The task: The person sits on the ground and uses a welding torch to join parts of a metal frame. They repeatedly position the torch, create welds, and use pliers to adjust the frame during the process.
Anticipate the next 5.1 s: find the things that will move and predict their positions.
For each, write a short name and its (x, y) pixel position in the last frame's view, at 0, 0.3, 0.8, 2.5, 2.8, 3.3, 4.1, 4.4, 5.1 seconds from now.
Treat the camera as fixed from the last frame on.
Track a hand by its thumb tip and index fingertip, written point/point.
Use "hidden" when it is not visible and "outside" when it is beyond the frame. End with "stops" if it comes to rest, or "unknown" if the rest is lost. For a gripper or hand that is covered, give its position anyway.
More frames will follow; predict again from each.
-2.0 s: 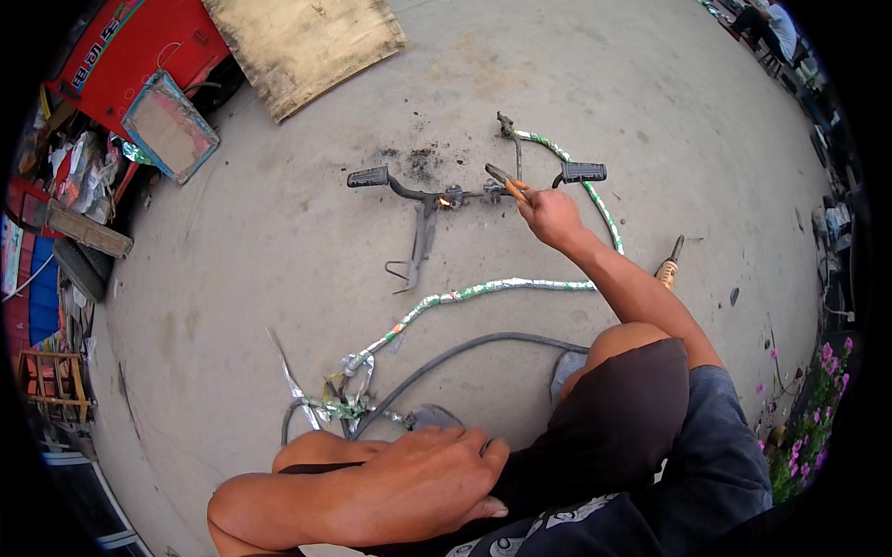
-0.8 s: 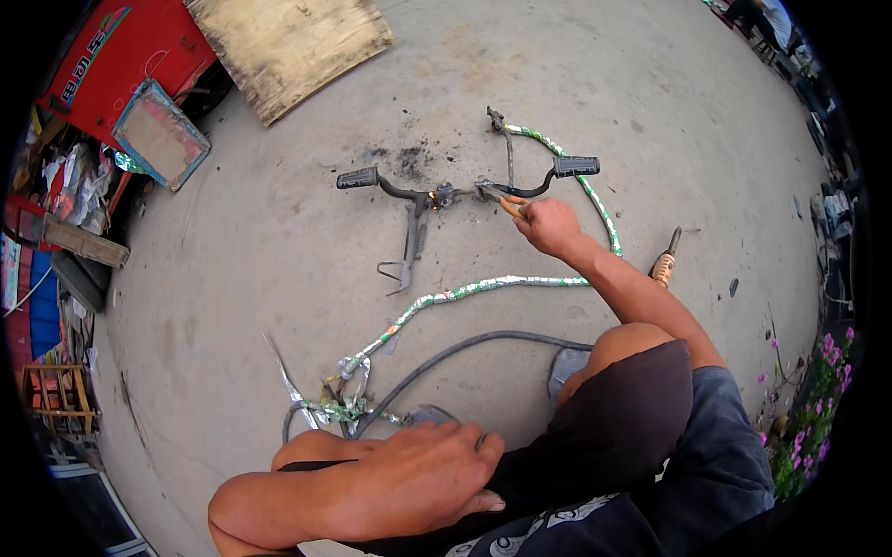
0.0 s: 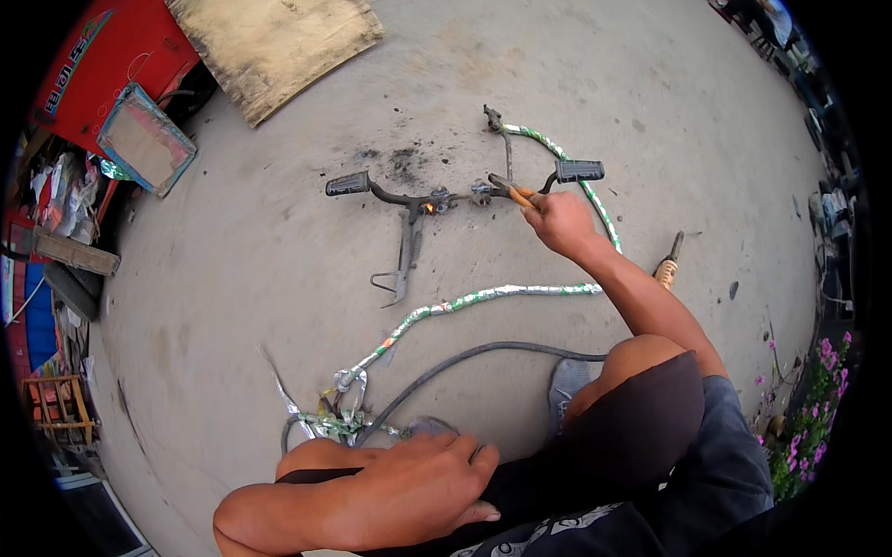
orange-handled pliers: (513, 192) (517, 198) (566, 249) hidden hidden hidden hidden hidden hidden
metal frame with two pedals: (456, 198) (456, 198) (456, 198) (443, 197) (428, 186) (435, 193) (429, 189) stops
welding electrode holder with orange handle: (668, 270) (668, 270) (668, 270) (668, 270) (668, 270) (668, 270) (666, 276) (666, 275) (641, 221)
left hand: (492, 512)/(473, 466) (472, 474)/(473, 427) (468, 415)/(462, 381) (504, 501)/(470, 460) (497, 494)/(465, 456) (502, 492)/(476, 448) (497, 501)/(466, 459) (497, 508)/(465, 468) (503, 515)/(476, 476)
right hand: (527, 212)/(537, 217) (527, 217)/(539, 218) (592, 273)/(586, 278) (537, 246)/(561, 232) (500, 258)/(526, 252) (512, 266)/(528, 266) (650, 287)/(652, 295) (652, 283)/(654, 289) (640, 249)/(632, 237)

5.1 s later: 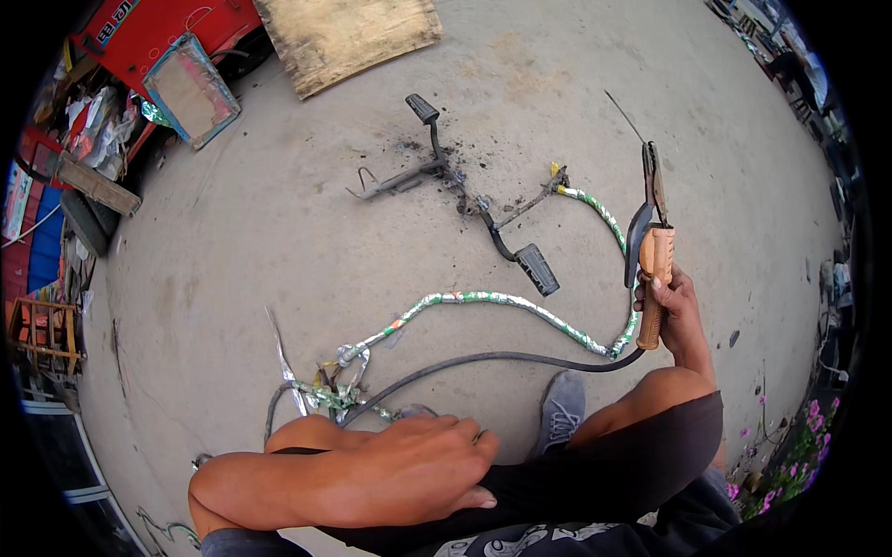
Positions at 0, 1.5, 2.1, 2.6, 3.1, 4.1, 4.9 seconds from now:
welding electrode holder with orange handle: (656, 251) (513, 237) stops
left hand: (487, 500)/(467, 458) (464, 544)/(461, 504) (463, 540)/(464, 498) (461, 542)/(460, 500) (461, 545)/(461, 507) (461, 546)/(461, 505) (469, 546)/(472, 508)
right hand: (652, 276)/(645, 265) (511, 252)/(533, 270) (509, 253)/(533, 270) (508, 257)/(537, 268) (508, 259)/(538, 269) (510, 258)/(537, 273) (513, 256)/(547, 266)

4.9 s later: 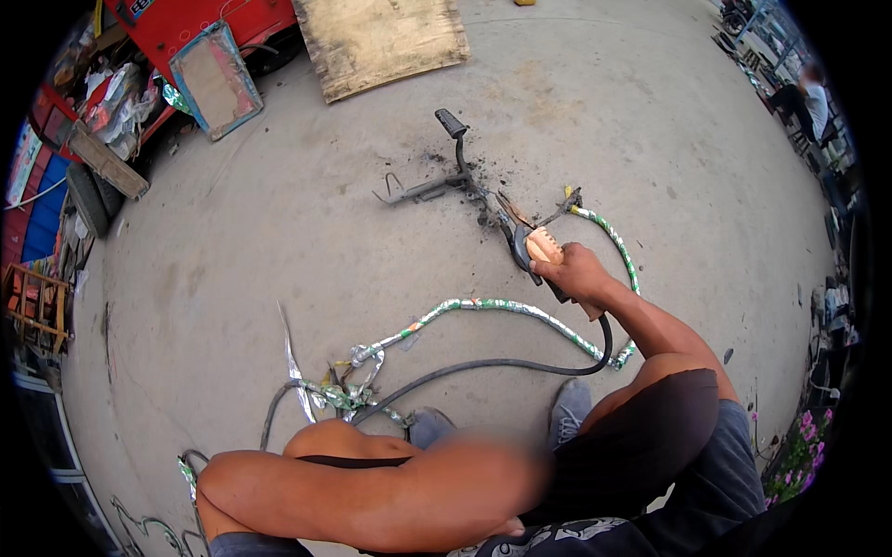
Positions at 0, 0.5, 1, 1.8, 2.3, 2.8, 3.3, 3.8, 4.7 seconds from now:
left hand: (510, 532)/(511, 492) (510, 530)/(508, 495) (510, 529)/(510, 486) (511, 529)/(513, 474) (539, 525)/(536, 486) (563, 547)/(574, 462) (560, 541)/(561, 460) outside/(539, 467) (547, 518)/(541, 460)

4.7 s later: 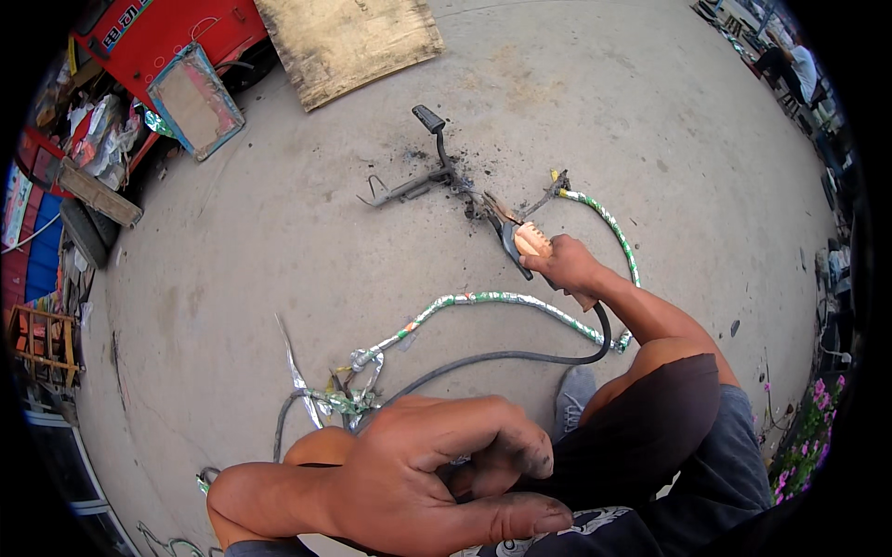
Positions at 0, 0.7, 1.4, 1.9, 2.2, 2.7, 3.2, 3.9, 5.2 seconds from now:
welding electrode holder with orange handle: (531, 241) (532, 241) (533, 241) (533, 242) (532, 243) (533, 241) (540, 239) (544, 240) (556, 240)
left hand: (531, 523)/(522, 465) (547, 514)/(533, 474) (555, 505)/(530, 469) (559, 505)/(533, 469) (544, 511)/(528, 474) (547, 511)/(530, 474) (548, 511)/(535, 475) (532, 532)/(517, 487) outside/(515, 495)
right hand: (521, 263)/(551, 270) (521, 262)/(551, 267) (522, 265)/(552, 273) (522, 264)/(553, 267) (522, 264)/(552, 267) (523, 263)/(552, 267) (528, 257)/(557, 268) (532, 258)/(559, 268) (547, 256)/(566, 271)

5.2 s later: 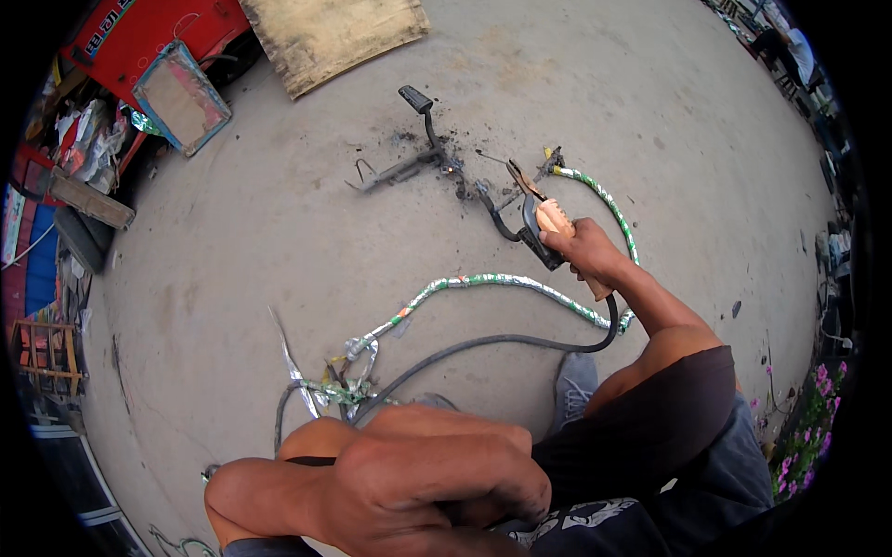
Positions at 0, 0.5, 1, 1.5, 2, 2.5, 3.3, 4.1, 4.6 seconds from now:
welding electrode holder with orange handle: (552, 219) (556, 225) (560, 229) (560, 231) stops
left hand: outside/(505, 500) (544, 544)/(527, 485) (553, 497)/(540, 467) (552, 499)/(538, 467) (569, 494)/(537, 464) (554, 494)/(540, 464) (572, 484)/(543, 454) stops
right hand: (543, 235)/(564, 251) (547, 241)/(566, 258) (549, 245)/(568, 260) (550, 246)/(571, 261) (545, 254)/(567, 267) stops

